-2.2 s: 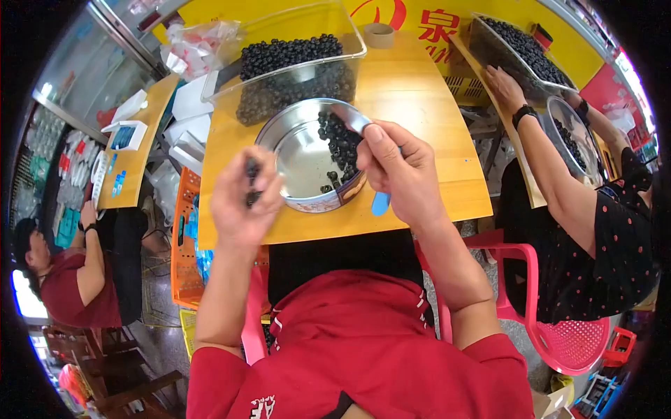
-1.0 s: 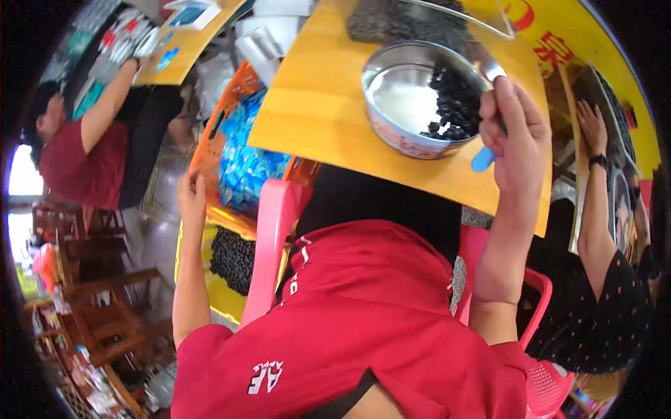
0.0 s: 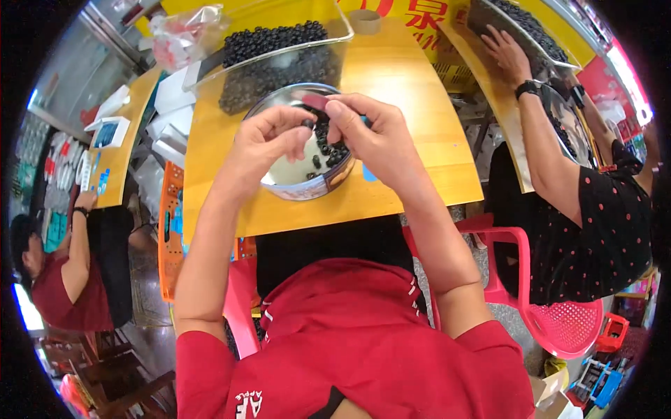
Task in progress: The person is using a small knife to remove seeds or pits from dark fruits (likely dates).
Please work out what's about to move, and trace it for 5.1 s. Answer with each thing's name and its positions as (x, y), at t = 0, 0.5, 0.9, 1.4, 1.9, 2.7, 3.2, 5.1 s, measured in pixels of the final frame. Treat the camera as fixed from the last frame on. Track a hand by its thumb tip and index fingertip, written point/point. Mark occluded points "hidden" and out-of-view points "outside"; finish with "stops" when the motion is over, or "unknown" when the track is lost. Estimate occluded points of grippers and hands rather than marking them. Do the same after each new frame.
small knife with blue handle: (353, 120) (339, 122) (342, 122) (350, 109) (362, 105) (352, 112) (347, 116) (365, 99)
small dark round fruit: (308, 124) (302, 119) (309, 121) (292, 119) hidden hidden hidden hidden
left hand: (310, 136)/(314, 126) (299, 124)/(305, 110) (301, 127)/(306, 113) (282, 108)/(300, 104) (312, 161)/(297, 156) (307, 122)/(316, 102) (314, 129)/(318, 114) (320, 144)/(312, 135)
right hand: (333, 106)/(322, 108) (331, 113)/(314, 100) (330, 112)/(317, 107) (344, 97)/(332, 94) (354, 93)/(342, 89) (331, 107)/(327, 92) (333, 112)/(323, 93) (356, 89)/(343, 83)

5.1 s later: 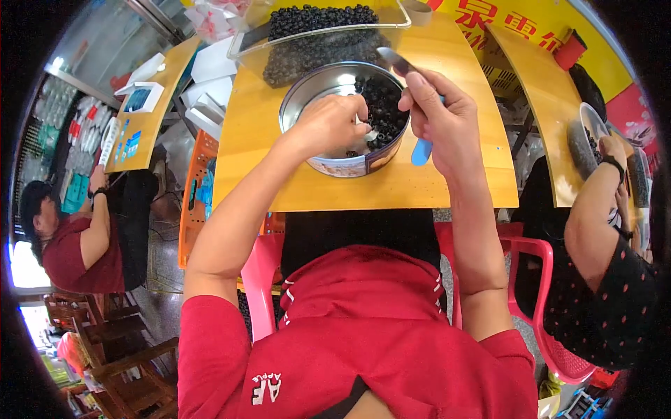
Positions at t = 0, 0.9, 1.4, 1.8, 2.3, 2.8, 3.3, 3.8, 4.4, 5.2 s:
small knife with blue handle: (421, 90) (405, 108) (399, 101) (399, 100) (406, 98) (403, 105) (421, 89) (408, 98) (402, 103) (398, 102)
small dark round fruit: hidden (366, 109) (367, 104) (369, 100) (362, 95) (359, 97) hidden hidden hidden hidden
small dark round fruit: hidden hidden hidden hidden hidden hidden hidden (369, 99) (367, 104) (354, 100)
left hand: (366, 128)/(358, 119) (364, 123)/(361, 104) (371, 114)/(370, 99) (373, 111)/(371, 97) (362, 101)/(365, 89) (352, 99)/(356, 94) (347, 96)/(343, 85) (370, 110)/(357, 97) (364, 112)/(361, 99) (353, 108)/(355, 100)
right hand: (414, 79)/(399, 70) (374, 105)/(373, 89) (382, 96)/(376, 85) (385, 93)/(377, 83) (397, 89)/(384, 77) (389, 94)/(378, 85) (415, 79)/(400, 72) (389, 87)/(387, 80) (383, 101)/(376, 86) (392, 92)/(374, 84)

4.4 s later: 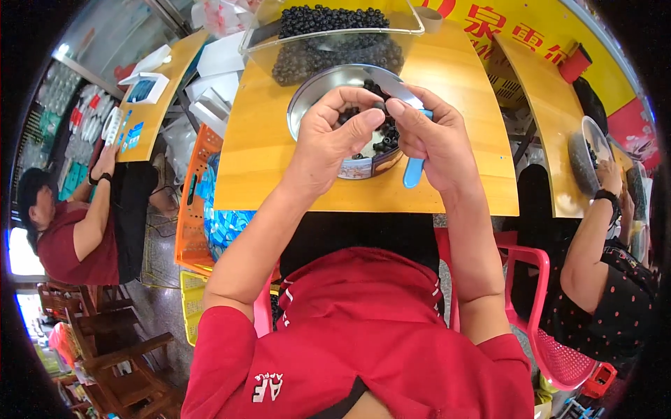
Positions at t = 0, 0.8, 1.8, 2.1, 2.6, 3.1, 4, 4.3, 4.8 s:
small knife with blue handle: (414, 108) (410, 107) (406, 114) (402, 116) (404, 113) (439, 97) (417, 106) (414, 108) (425, 104)
small dark round fruit: (380, 107) (367, 102) (367, 109) (365, 113) (366, 111) hidden hidden hidden hidden
left hand: (377, 114)/(374, 102) (366, 109)/(368, 101) (364, 116)/(364, 111) (365, 119)/(369, 106) (360, 111)/(364, 113) (372, 107)/(371, 97) (386, 110)/(386, 97) (383, 117)/(387, 107) (376, 103)/(397, 104)
right hand: (397, 104)/(389, 90) (405, 97)/(388, 87) (400, 107)/(380, 99) (393, 111)/(377, 104) (395, 104)/(380, 105) (440, 82)/(419, 79) (401, 95)/(393, 89) (396, 100)/(389, 93) (401, 97)/(397, 88)

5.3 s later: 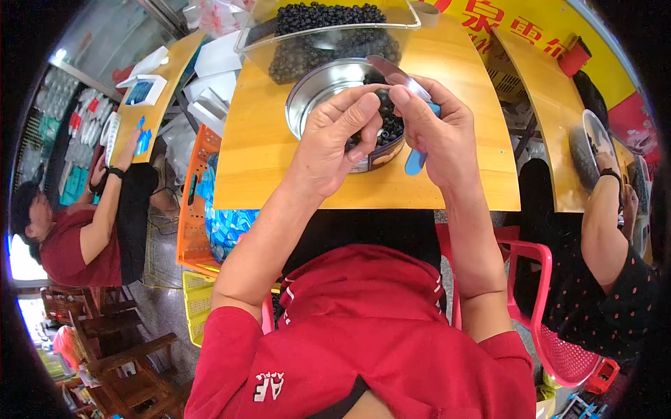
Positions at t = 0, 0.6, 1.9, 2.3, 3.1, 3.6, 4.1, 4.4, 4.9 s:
small knife with blue handle: (421, 100) (422, 103) (437, 92) (436, 96) (417, 99) (417, 98) (422, 98) (417, 104) (414, 106)
small dark round fruit: (383, 97) (302, 104) hidden hidden hidden hidden hidden hidden hidden
small dark round fruit: hidden hidden hidden hidden (388, 103) (382, 102) (383, 101) (375, 95) (371, 98)
left hand: (369, 96)/(390, 92) (288, 104)/(316, 101) (291, 107)/(298, 95) (381, 120)/(377, 113) (384, 107)/(393, 101) (371, 108)/(389, 93) (378, 106)/(389, 98) (367, 100)/(378, 89) (367, 104)/(373, 95)
right hand: (398, 94)/(394, 82) (422, 83)/(408, 82) (434, 74)/(421, 73) (436, 77)/(419, 71) (398, 93)/(390, 86) (402, 92)/(391, 84) (409, 83)/(398, 78) (408, 93)/(390, 81) (404, 98)/(386, 89)

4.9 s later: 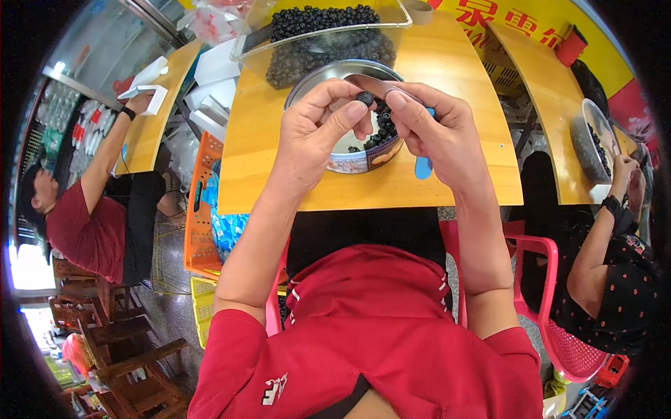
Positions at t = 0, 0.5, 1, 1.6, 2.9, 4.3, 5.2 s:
small knife with blue handle: (407, 104) (401, 103) (435, 85) (418, 90) (405, 99) (436, 83) (420, 88)
small dark round fruit: hidden hidden hidden hidden (365, 106) (344, 83) hidden
left hand: (360, 105)/(367, 96) (349, 105)/(363, 94) (358, 78)/(360, 81) (371, 99)/(366, 95) (362, 112)/(368, 97) (336, 72)/(351, 70) (361, 121)/(362, 110)
right hand: (396, 97)/(379, 89) (390, 98)/(376, 94) (426, 72)/(410, 69) (412, 76)/(398, 74) (390, 93)/(377, 86) (427, 70)/(409, 65) (413, 76)/(396, 74)

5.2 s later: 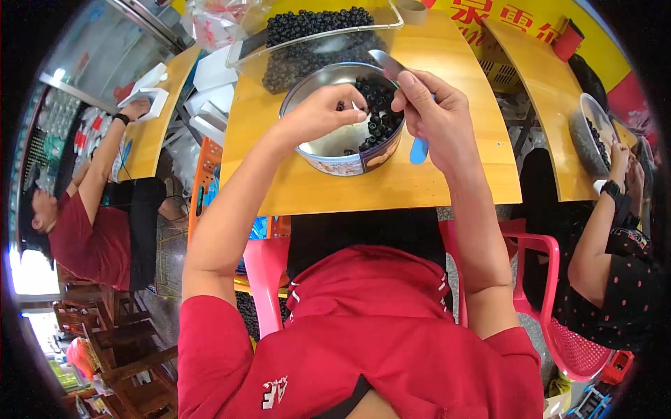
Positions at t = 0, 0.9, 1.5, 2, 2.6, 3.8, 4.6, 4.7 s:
small knife with blue handle: (414, 89) (394, 110) (392, 109) (381, 110) (389, 113) (416, 126) (428, 128) (430, 129)
small dark round fruit: hidden (370, 106) (365, 113) (355, 108) (368, 110) (385, 122) stops
left hand: (357, 123)/(358, 112) (379, 122)/(373, 99) (367, 121)/(366, 108) (348, 120)/(351, 106) (360, 123)/(367, 106) (382, 133)/(386, 121) stops
right hand: (406, 77)/(390, 75) (387, 93)/(371, 94) (381, 103)/(370, 97) (374, 101)/(357, 93) (380, 102)/(362, 97) (400, 118)/(389, 108) (416, 114)/(402, 119) (418, 116)/(402, 119)

